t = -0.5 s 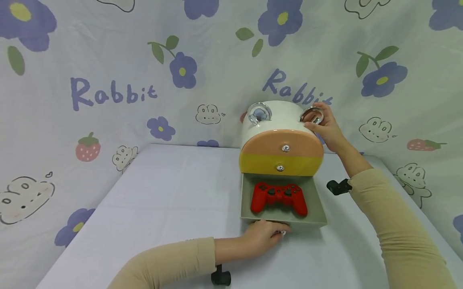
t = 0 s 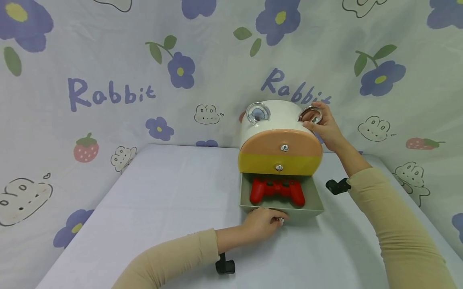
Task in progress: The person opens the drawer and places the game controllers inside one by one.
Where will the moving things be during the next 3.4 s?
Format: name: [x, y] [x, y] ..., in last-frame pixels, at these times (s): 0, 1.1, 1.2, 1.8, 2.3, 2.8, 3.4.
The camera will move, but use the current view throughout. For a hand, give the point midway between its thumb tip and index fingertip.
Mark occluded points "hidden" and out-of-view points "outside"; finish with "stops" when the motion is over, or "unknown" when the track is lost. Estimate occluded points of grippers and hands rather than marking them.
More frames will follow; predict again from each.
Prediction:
gray-green drawer: [281, 197] [278, 187] [278, 187] [278, 183] stops
left hand: [280, 223] [276, 197] [276, 196] [274, 191] [274, 188] stops

